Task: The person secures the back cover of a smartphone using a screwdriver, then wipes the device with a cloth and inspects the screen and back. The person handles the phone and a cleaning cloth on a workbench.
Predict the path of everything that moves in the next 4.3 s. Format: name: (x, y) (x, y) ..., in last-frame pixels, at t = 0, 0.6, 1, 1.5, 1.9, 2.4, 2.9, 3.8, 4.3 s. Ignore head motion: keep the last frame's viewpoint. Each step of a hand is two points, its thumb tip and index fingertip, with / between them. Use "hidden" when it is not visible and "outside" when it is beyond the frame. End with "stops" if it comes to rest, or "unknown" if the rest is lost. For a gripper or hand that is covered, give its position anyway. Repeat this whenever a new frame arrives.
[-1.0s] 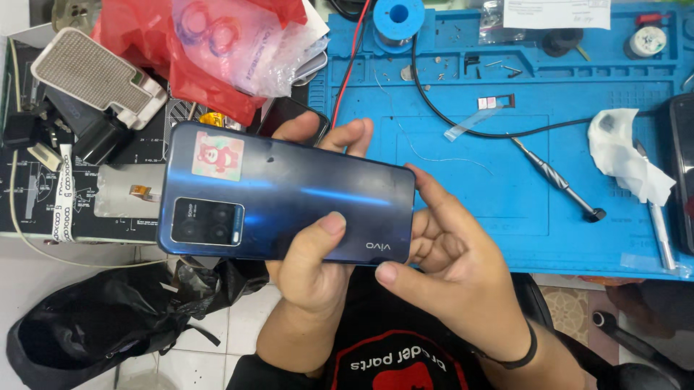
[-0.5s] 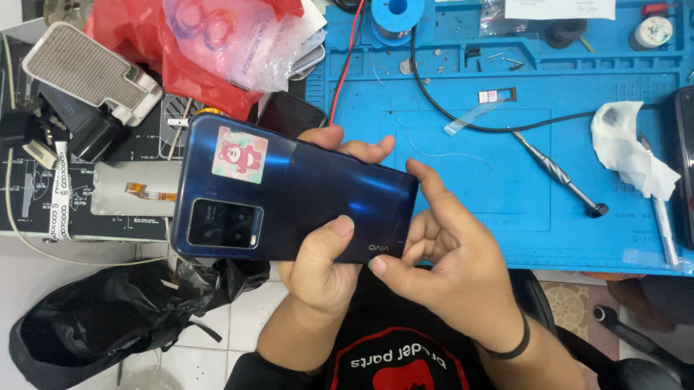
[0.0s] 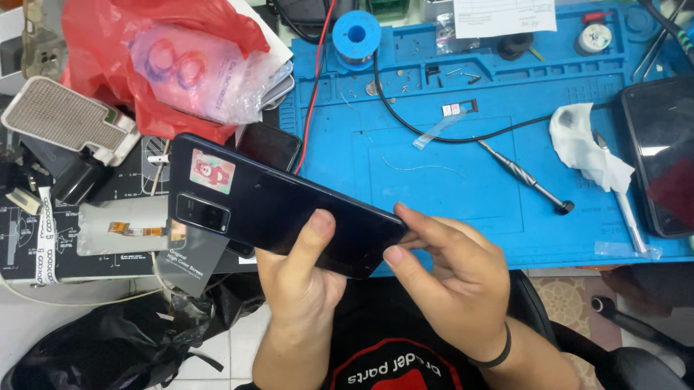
dark blue Vivo smartphone with bear sticker: (284, 208) (302, 206) (311, 220) (341, 236) (357, 241) (378, 246) (364, 225) (386, 233) (339, 194)
left hand: (325, 217)/(303, 182) (363, 234)/(283, 175) (336, 231)/(310, 180) (369, 261)/(349, 198) (371, 254)/(333, 192) (388, 251)/(372, 201) (368, 227)/(347, 176) (342, 227)/(374, 182) (335, 206)/(325, 155)
right hand: (389, 254)/(404, 206) (411, 247)/(413, 235) (398, 262)/(407, 256) (391, 257)/(400, 232) (406, 251)/(415, 237) (432, 214)/(435, 227) (423, 217)/(421, 190) (412, 249)/(401, 247) (487, 106)/(479, 93)

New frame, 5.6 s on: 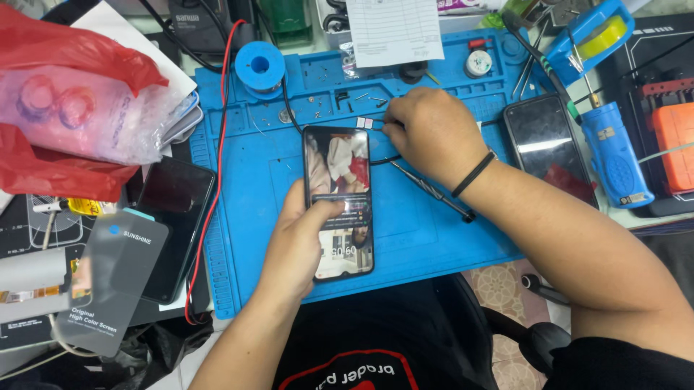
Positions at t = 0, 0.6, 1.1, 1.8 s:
dark blue Vivo smartphone with bear sticker: (338, 203) (253, 181) (240, 169) (236, 169)
SIM tray with white cards: (371, 124) (380, 122) (381, 118) (335, 177)
left hand: (336, 204)/(338, 179) (234, 180)/(229, 168) (223, 170)/(218, 160) (227, 174)/(216, 156)
right hand: (388, 128)/(392, 122) (397, 130)/(403, 121) (401, 121)/(401, 124) (361, 174)/(360, 176)

